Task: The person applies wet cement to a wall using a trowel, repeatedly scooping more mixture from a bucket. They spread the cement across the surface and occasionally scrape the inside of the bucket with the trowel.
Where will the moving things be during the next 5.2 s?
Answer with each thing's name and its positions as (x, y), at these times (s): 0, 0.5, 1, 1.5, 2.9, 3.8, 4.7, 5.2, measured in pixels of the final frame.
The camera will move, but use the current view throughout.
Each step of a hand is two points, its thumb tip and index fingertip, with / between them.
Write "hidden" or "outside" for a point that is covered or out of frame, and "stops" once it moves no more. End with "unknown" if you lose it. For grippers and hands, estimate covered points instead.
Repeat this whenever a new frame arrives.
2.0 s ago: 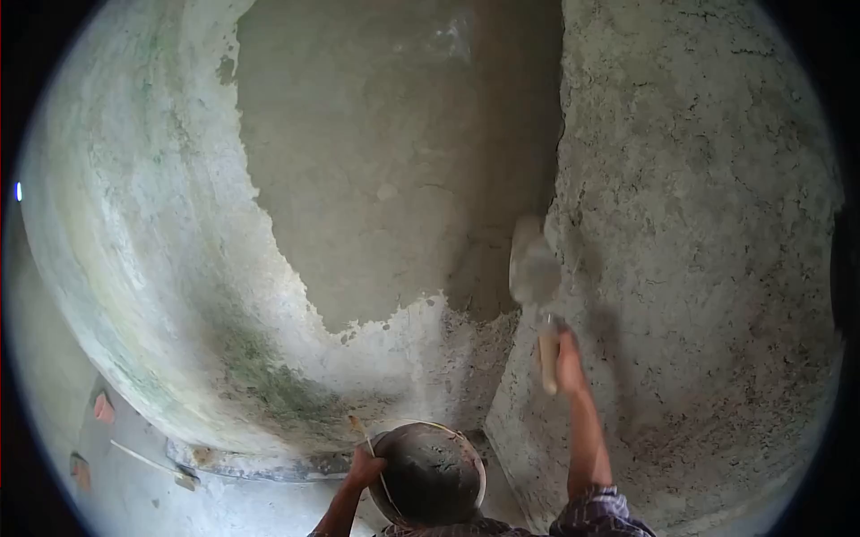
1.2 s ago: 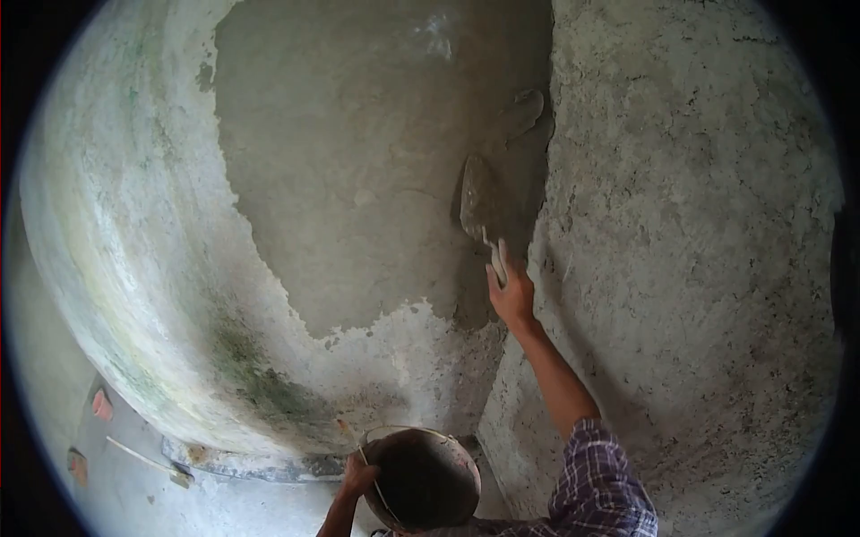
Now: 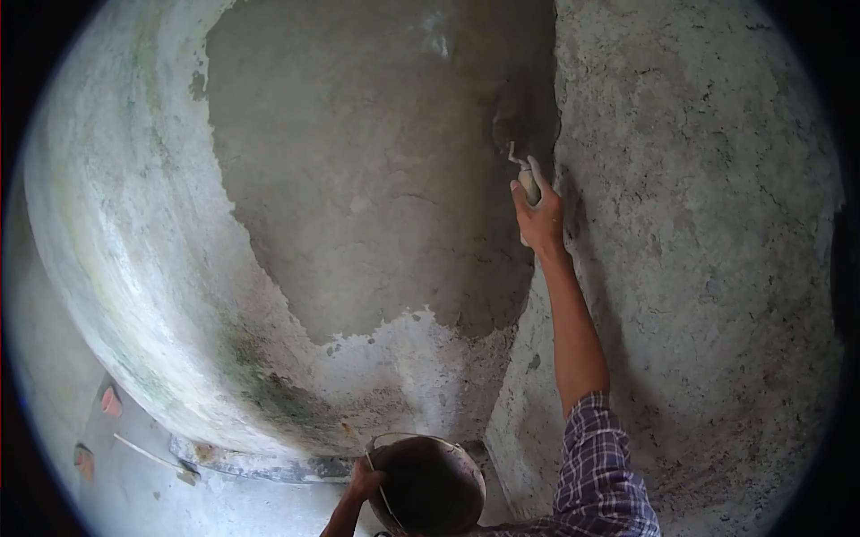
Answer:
steel trowel with wooden handle: (513, 138) (527, 158) (459, 140) (500, 171) (443, 161) (473, 96) (392, 108) (396, 153)
right hand: (517, 181)/(532, 155) (527, 207)/(545, 181) (468, 190)/(481, 161) (503, 222)/(517, 193) (463, 213)/(470, 178) (482, 145)/(495, 113) (417, 158)/(428, 124) (435, 201)/(438, 165)

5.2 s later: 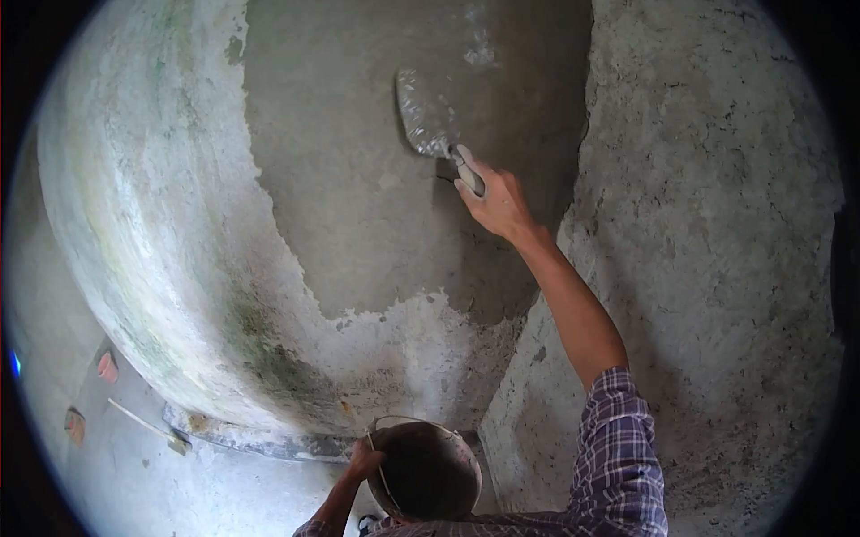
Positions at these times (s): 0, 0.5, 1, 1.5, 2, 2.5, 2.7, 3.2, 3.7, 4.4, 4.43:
steel trowel with wooden handle: (433, 134) (430, 149) (549, 147) (551, 144) (505, 127) (497, 144) (557, 140) (539, 137) (471, 227) (442, 475) (443, 474)
round cement bucket with handle: (425, 471) (427, 472) (418, 471) (421, 468) (426, 468) (430, 468) (428, 467) (430, 465) (419, 460) (401, 475) (401, 477)
right hand: (466, 185)/(472, 151) (469, 192)/(475, 156) (535, 181)/(557, 174) (537, 183)/(560, 167) (507, 177)/(522, 156) (502, 199)/(516, 174) (544, 175)/(566, 159) (532, 181)/(554, 163) (496, 272)/(507, 246) (473, 506)/(476, 485) (471, 502)/(473, 482)

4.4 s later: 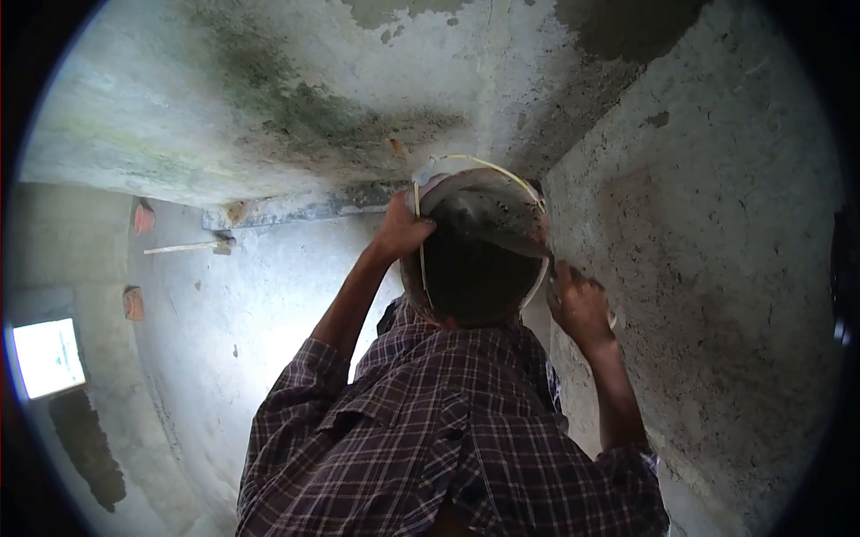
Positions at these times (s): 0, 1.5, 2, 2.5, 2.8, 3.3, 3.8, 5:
steel trowel with wooden handle: (527, 247) (499, 280) (522, 270) (532, 257) (580, 182) hidden hidden hidden
round cement bucket with handle: (476, 248) (463, 260) (470, 249) (459, 244) (472, 240) (477, 234) (490, 224) (475, 218)
left hand: (430, 220)/(445, 185) (442, 232)/(467, 190) (424, 226)/(447, 179) (412, 224)/(427, 178) (418, 220)/(424, 190) (419, 215)/(425, 192) (430, 208)/(436, 169) (416, 198)/(430, 161)
right hand: (556, 294)/(563, 266) (520, 291)/(506, 275) (550, 320)/(551, 292) (558, 342)/(561, 314) (619, 283)/(597, 259) unknown

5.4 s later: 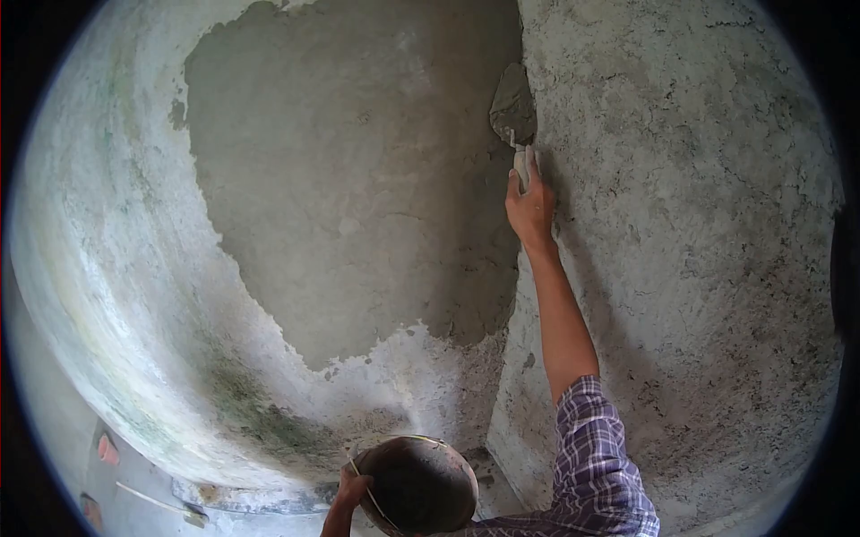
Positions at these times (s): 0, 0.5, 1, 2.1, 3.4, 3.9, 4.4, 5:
steel trowel with wooden handle: (513, 125) (510, 171) (512, 170) (517, 103) (453, 100) (516, 125) (508, 125) (472, 178)
round cement bucket with handle: (417, 486) (420, 488) (419, 498) (422, 497) (411, 503) stops
left hand: (371, 482)/(372, 456) (374, 481)/(375, 461) (371, 491)/(374, 469) (374, 495)/(372, 468) (362, 500)/(361, 476) stops
right hand: (514, 173)/(529, 147) (511, 215)/(530, 192) (507, 222)/(526, 197) (523, 143)/(535, 126) (467, 150)/(480, 130) (522, 174)/(535, 152) (512, 169)/(521, 154) (477, 232)/(492, 205)

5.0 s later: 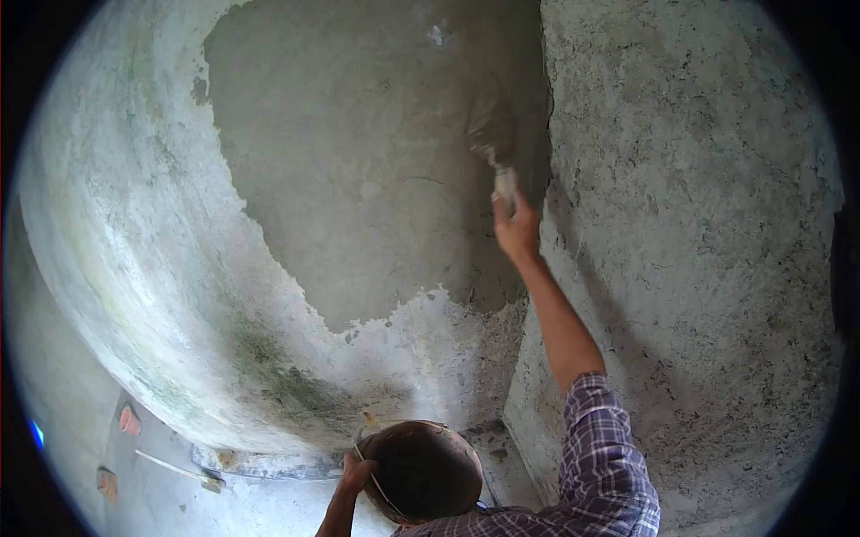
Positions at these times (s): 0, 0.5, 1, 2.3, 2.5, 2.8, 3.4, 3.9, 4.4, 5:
steel trowel with wooden handle: (492, 144) (504, 150) (422, 173) (471, 474) (467, 469) (463, 470) (467, 488) (454, 491) (457, 488) (482, 456)
left hand: (374, 468)/(377, 440) (373, 467)/(372, 451) (375, 465)/(375, 443) (394, 464)/(400, 445) (401, 464)/(399, 441) (400, 468)/(409, 442) (401, 469)/(414, 442) (396, 471)/(410, 439) (384, 469)/(390, 439) (388, 464)/(391, 438)
right hand: (496, 197)/(512, 171) (499, 200)/(517, 176) (449, 224)/(456, 194) (509, 485)/(511, 467) (511, 466)/(505, 453) (495, 467)/(486, 456) (486, 492)/(476, 484) (469, 494)/(455, 485) (488, 507)/(489, 495) (501, 489)/(505, 487)

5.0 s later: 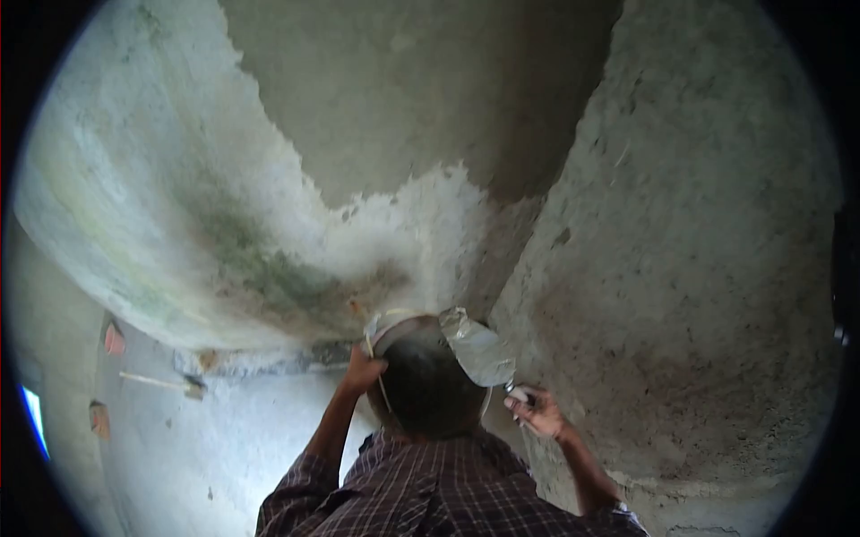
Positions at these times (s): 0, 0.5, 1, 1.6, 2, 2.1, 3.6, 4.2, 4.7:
steel trowel with wooden handle: (489, 362) (549, 245) (614, 100) (588, 66) (546, 101) (568, 84) (585, 38) (572, 40) (596, 50)
round cement bucket with handle: (427, 375) (433, 373) (439, 367) (447, 361) (452, 359) (452, 359) (423, 354) (413, 351) (438, 361)
left hand: (383, 365)/(388, 334) (386, 364)/(388, 344) (393, 359)/(392, 335) (401, 357)/(400, 328) (406, 351)/(405, 325) (405, 352)/(404, 327) (377, 342)/(380, 316) (370, 332)/(375, 308) (392, 346)/(395, 324)
right hand: (508, 403)/(509, 401) (547, 295)/(535, 286) (617, 155)/(619, 141) (569, 109)/(595, 92) (544, 153)/(568, 127) (560, 136)/(587, 114) (557, 67)/(584, 62) (557, 75)/(577, 68) (583, 86)/(605, 73)

